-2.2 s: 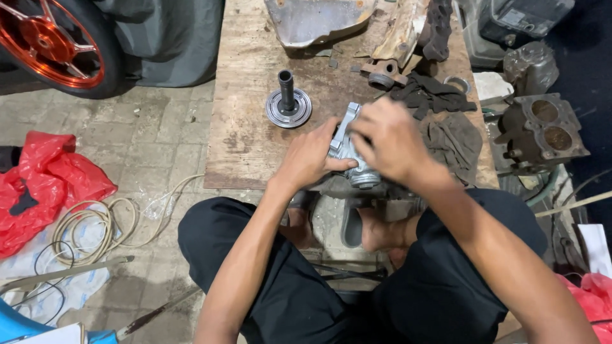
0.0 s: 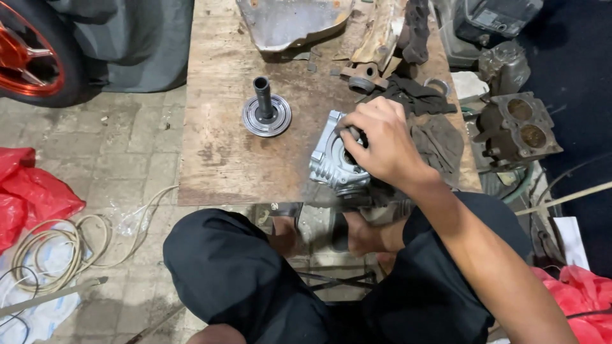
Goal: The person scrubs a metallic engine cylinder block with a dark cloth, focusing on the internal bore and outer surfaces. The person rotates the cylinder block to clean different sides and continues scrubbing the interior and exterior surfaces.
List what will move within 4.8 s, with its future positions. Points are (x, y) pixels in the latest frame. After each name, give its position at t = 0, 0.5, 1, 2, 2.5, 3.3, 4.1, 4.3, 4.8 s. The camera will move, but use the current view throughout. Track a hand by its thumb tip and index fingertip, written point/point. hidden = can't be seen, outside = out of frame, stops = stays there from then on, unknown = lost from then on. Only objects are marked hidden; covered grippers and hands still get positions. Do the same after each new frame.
silver finned engine cylinder block: (342, 155) (339, 151) (341, 152) (340, 151) (340, 152) (346, 151) (351, 146) stops
small dark scrubbing cloth: (354, 135) (352, 134) (353, 136) (344, 145) (340, 149) (353, 125) (370, 111) (355, 121) (350, 114)
right hand: (342, 134)/(343, 129) (341, 135)/(340, 129) (344, 138)/(343, 129) (329, 145)/(332, 143) (337, 145)/(338, 142) (351, 127)/(349, 122) (375, 116)/(368, 107) (362, 119)/(358, 114) (355, 118)/(354, 110)

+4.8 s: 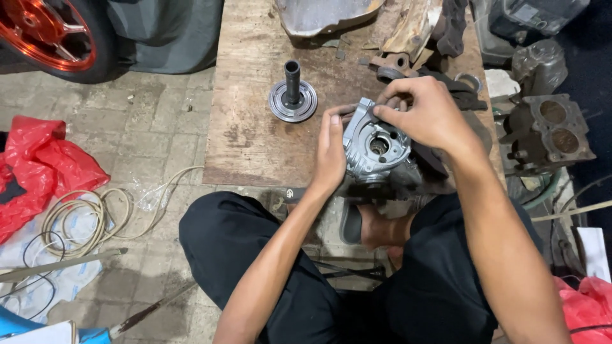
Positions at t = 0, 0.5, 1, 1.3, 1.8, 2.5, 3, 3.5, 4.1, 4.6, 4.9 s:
small dark scrubbing cloth: (377, 110) hidden hidden hidden hidden hidden hidden (367, 131) (367, 127) (367, 135) (365, 130)
right hand: (382, 114)/(382, 107) (373, 119)/(382, 118) (373, 113)/(385, 119) (366, 120)/(379, 126) (371, 119)/(386, 122) (364, 128)/(378, 133) (363, 131)/(369, 124) (370, 137)/(368, 126) (365, 131)/(372, 134) (366, 137)/(368, 136) (369, 130)/(368, 131)

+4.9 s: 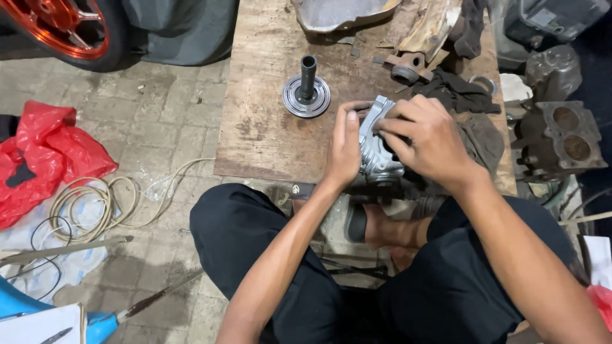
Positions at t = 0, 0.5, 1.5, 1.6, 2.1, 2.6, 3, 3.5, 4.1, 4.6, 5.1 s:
right hand: (383, 130)/(382, 131) (381, 130)/(377, 128) (382, 132)/(379, 128) (382, 131)/(379, 128) (378, 140)/(378, 140) (383, 134)/(383, 135) (376, 139)/(375, 136) (382, 132)/(381, 131) (378, 141)/(379, 146) (381, 135)/(380, 131) (380, 135)/(378, 134)

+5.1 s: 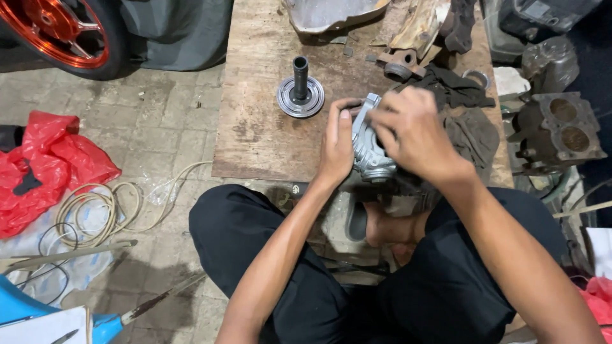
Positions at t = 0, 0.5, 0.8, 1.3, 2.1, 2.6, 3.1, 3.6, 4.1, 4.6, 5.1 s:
silver finned engine cylinder block: (375, 140) (373, 140) (374, 139) (372, 136) (385, 128) (416, 148) (428, 164) (413, 160) (408, 154) (406, 145) (406, 144)
small dark scrubbing cloth: (371, 120) (363, 134) (373, 114) (363, 124) (429, 101) (530, 129) (578, 151) hidden hidden hidden hidden
left hand: (345, 111)/(359, 100) (344, 110)/(358, 99) (344, 108)/(358, 98) (341, 108)/(358, 97) (347, 104)/(365, 96) (373, 126)/(393, 120) (383, 144)/(398, 166) (375, 148)/(377, 167) (376, 151)/(383, 161) (375, 145)/(376, 155) (374, 145)/(374, 152)
right hand: (372, 128)/(371, 127) (366, 135)/(365, 132) (372, 121)/(371, 118) (367, 129)/(367, 127) (437, 91)/(436, 81) (531, 146)/(534, 124) (579, 167)/(585, 144) (452, 124)/(453, 116) (442, 113)/(445, 106) (433, 106)/(433, 93) (437, 108)/(447, 90)

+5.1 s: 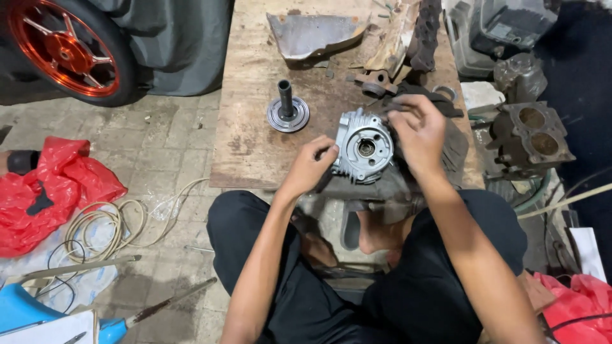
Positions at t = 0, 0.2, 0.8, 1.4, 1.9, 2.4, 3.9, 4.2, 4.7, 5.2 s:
small dark scrubbing cloth: hidden (368, 146) (353, 145) (354, 155) (358, 150) (350, 144) (350, 149) (351, 151) (351, 145) (348, 141)
right hand: (388, 115)/(395, 100) (374, 143)/(374, 135) (352, 148)/(352, 146) (353, 158)/(356, 155) (361, 155)/(360, 152) (348, 146)/(349, 145) (352, 149)/(356, 148) (353, 149)/(356, 151) (354, 150)/(357, 147) (351, 142)/(354, 145)

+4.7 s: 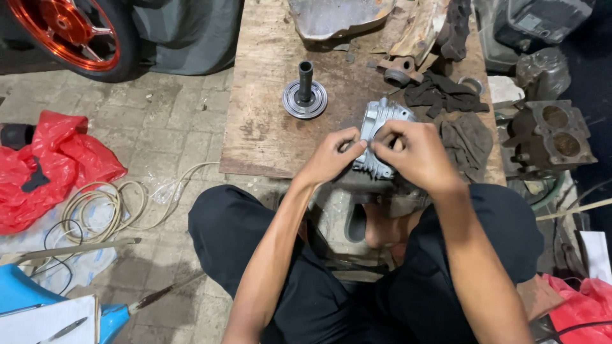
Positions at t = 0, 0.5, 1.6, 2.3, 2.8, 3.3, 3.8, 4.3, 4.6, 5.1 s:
small dark scrubbing cloth: (376, 141) (373, 137) (373, 136) (376, 133) (374, 133) (383, 120) (384, 151) (377, 154) (378, 145) (376, 144)
left hand: (367, 145)/(351, 156) (366, 145)/(351, 156) (367, 145)/(354, 155) (364, 135)/(354, 151) (365, 137)/(353, 152) (364, 137)/(353, 153) (371, 146)/(357, 158) (370, 125)/(367, 139) stops
right hand: (378, 147)/(381, 144) (376, 138)/(379, 142) (377, 141)/(380, 143) (378, 137)/(379, 139) (376, 136)/(380, 137) (390, 118)/(392, 119) (391, 150)/(382, 145) (382, 157)/(377, 151) (385, 145)/(376, 139) (380, 146)/(376, 138)

